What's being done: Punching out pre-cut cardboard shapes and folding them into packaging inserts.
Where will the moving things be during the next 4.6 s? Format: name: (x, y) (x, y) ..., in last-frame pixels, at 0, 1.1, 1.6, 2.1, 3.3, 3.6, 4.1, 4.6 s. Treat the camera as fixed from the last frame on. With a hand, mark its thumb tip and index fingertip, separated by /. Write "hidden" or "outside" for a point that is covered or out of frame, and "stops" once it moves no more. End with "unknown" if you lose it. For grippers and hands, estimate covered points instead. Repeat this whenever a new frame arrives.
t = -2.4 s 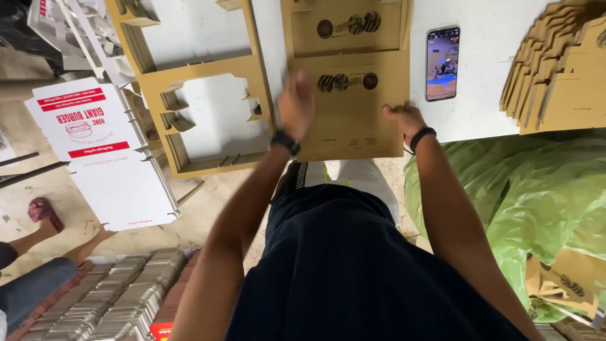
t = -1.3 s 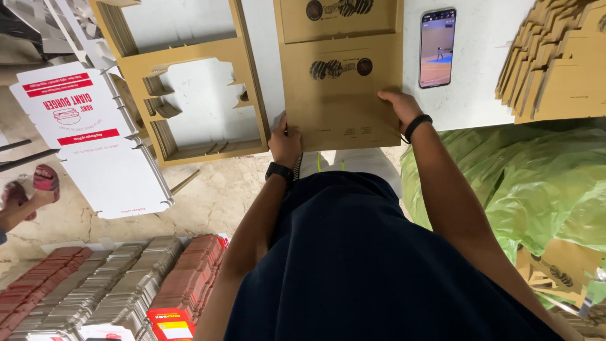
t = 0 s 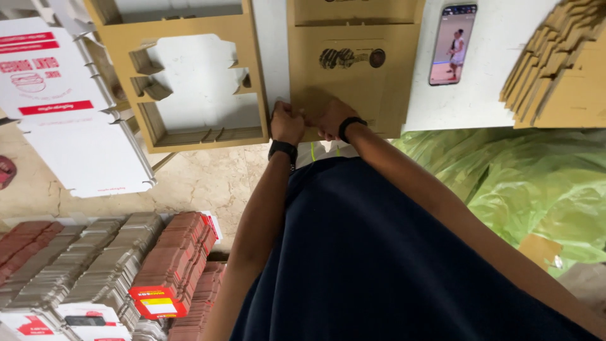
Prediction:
stack of printed brown die-cut cardboard sheets: (352, 55) (349, 52) (353, 53) (352, 50) (351, 72) stops
left hand: (301, 110)/(291, 109) (299, 116)/(290, 123) (316, 132)/(310, 136) (309, 125)/(306, 124) (356, 133)/(349, 131) (367, 144)/(354, 133) (356, 136)/(353, 136) (363, 136)/(360, 135)
right hand: (310, 118)/(320, 134) (311, 121)/(318, 126) (324, 132)/(333, 127) (309, 124)/(312, 103) (337, 129)/(357, 137) (336, 129)/(360, 134) (336, 128)/(357, 135) (339, 123)/(356, 133)

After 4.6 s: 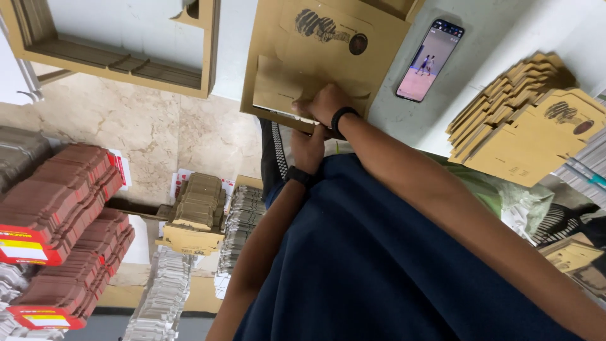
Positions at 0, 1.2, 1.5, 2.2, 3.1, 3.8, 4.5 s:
stack of printed brown die-cut cardboard sheets: (327, 45) (332, 31) (335, 21) (344, 6) (334, 13) (344, 20) (346, 21)
left hand: (320, 126)/(317, 123) (299, 96)/(304, 58) (348, 117)/(382, 65) (329, 91)/(383, 61) (269, 28)/(250, 2) (287, 23)/(271, 26) (293, 39)/(278, 32)
right hand: (299, 104)/(315, 121) (361, 119)/(345, 129) (364, 118)/(339, 128) (365, 121)/(344, 135) (366, 129)/(363, 136) (292, 37)/(303, 55) (299, 33)/(302, 52)

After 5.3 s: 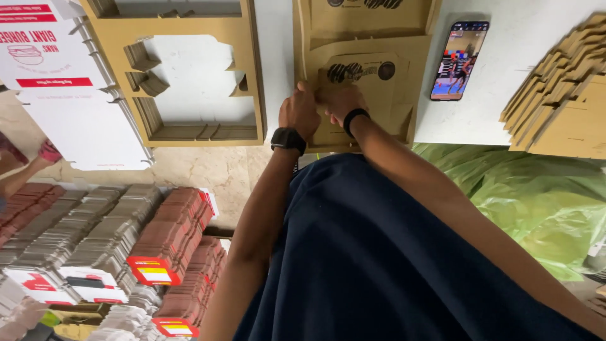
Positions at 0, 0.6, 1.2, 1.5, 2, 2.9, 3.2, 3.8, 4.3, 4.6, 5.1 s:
stack of printed brown die-cut cardboard sheets: (365, 63) (359, 61) (360, 63) (357, 64) (358, 67) (357, 73) (362, 74) (362, 70) (347, 61) stops
left hand: (308, 110)/(300, 88) (309, 113)/(298, 103) (324, 111)/(315, 121) (309, 114)/(311, 121) (318, 112)/(310, 116) (317, 100)/(313, 88) (316, 86)/(298, 77) (333, 84)/(335, 56) (294, 87)/(285, 74) (301, 85)/(282, 70) (318, 86)/(282, 59)
right hand: (315, 104)/(325, 114) (306, 93)/(328, 114) (307, 100)/(330, 117) (306, 92)/(328, 111) (311, 93)/(328, 109) (325, 113)/(335, 123) (322, 79)/(332, 103) (338, 77)/(343, 78) (406, 86)/(408, 82) (400, 92)/(409, 75) (406, 79)/(412, 85)

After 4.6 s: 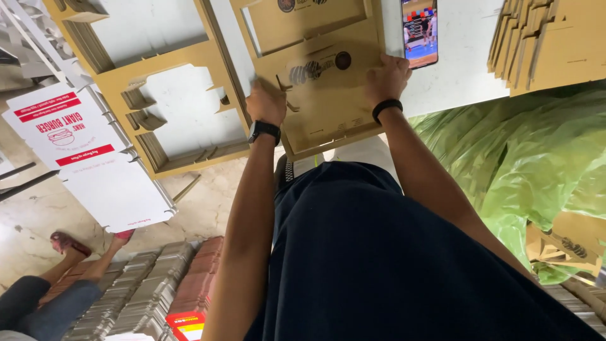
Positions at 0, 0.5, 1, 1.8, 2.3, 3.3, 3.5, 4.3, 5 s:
left hand: (281, 94)/(262, 86) (291, 84)/(252, 69) (363, 64)/(303, 35) (356, 65)/(297, 39) (346, 74)/(294, 43) (369, 79)/(308, 43) (368, 80)/(309, 45) (366, 81)/(310, 42) (361, 80)/(309, 38)
right hand: (376, 74)/(380, 58) (373, 56)/(381, 60) (375, 59)/(378, 59) (366, 58)/(373, 57) (351, 65)/(380, 71) (376, 88)/(376, 84) (369, 97)/(378, 94) (361, 89)/(387, 99) (361, 87)/(392, 98)

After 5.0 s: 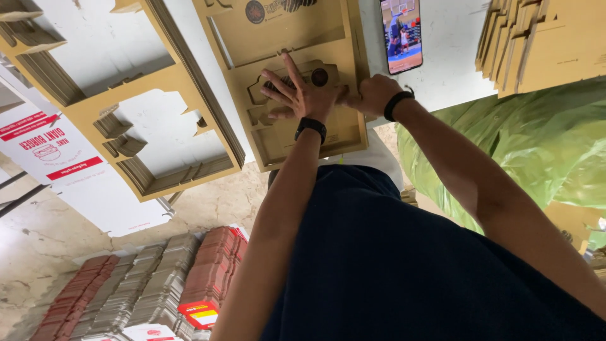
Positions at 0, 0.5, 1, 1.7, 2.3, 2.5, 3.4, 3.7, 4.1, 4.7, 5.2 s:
left hand: (340, 91)/(281, 52) (339, 92)/(281, 51) (345, 89)/(280, 51) (337, 93)/(277, 51) (340, 90)/(280, 53) (342, 92)/(278, 54) (332, 101)/(285, 53) (320, 101)/(285, 53) (336, 106)/(292, 57) (336, 113)/(295, 59) (338, 114)/(296, 58)
right hand: (341, 98)/(373, 107) (344, 100)/(372, 110) (343, 100)/(367, 113) (342, 101)/(367, 113) (338, 105)/(370, 113) (338, 103)/(369, 108) (339, 103)/(365, 116) (338, 111)/(356, 115) (339, 104)/(356, 106) (345, 97)/(342, 110) (350, 93)/(344, 107)

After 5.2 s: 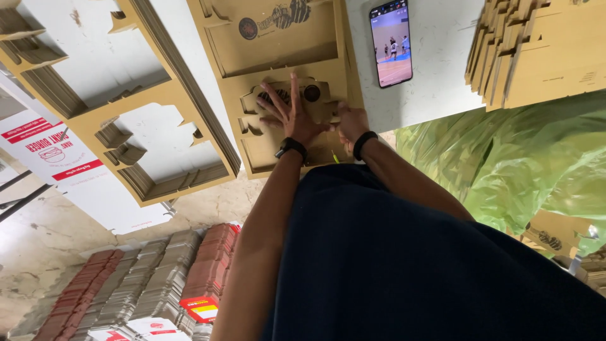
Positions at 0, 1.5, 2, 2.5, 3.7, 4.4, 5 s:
stack of printed brown die-cut cardboard sheets: (282, 76) (277, 98) (283, 91) (285, 90) (292, 126) stops
brown cardboard offcut frame: hidden hidden hidden hidden (288, 96) (301, 146) (266, 247)
left hand: (332, 126)/(290, 74) (320, 98)/(275, 76) (323, 99)/(277, 75) (290, 107)/(263, 85) (247, 110)/(248, 96) (267, 164)/(279, 146) (209, 294)/(222, 291)
right hand: (344, 106)/(337, 119) (329, 101)/(339, 110) (339, 80)/(340, 96) (344, 84)/(339, 100) (331, 146)/(362, 103) (360, 164)/(383, 135) (328, 206)/(339, 189)

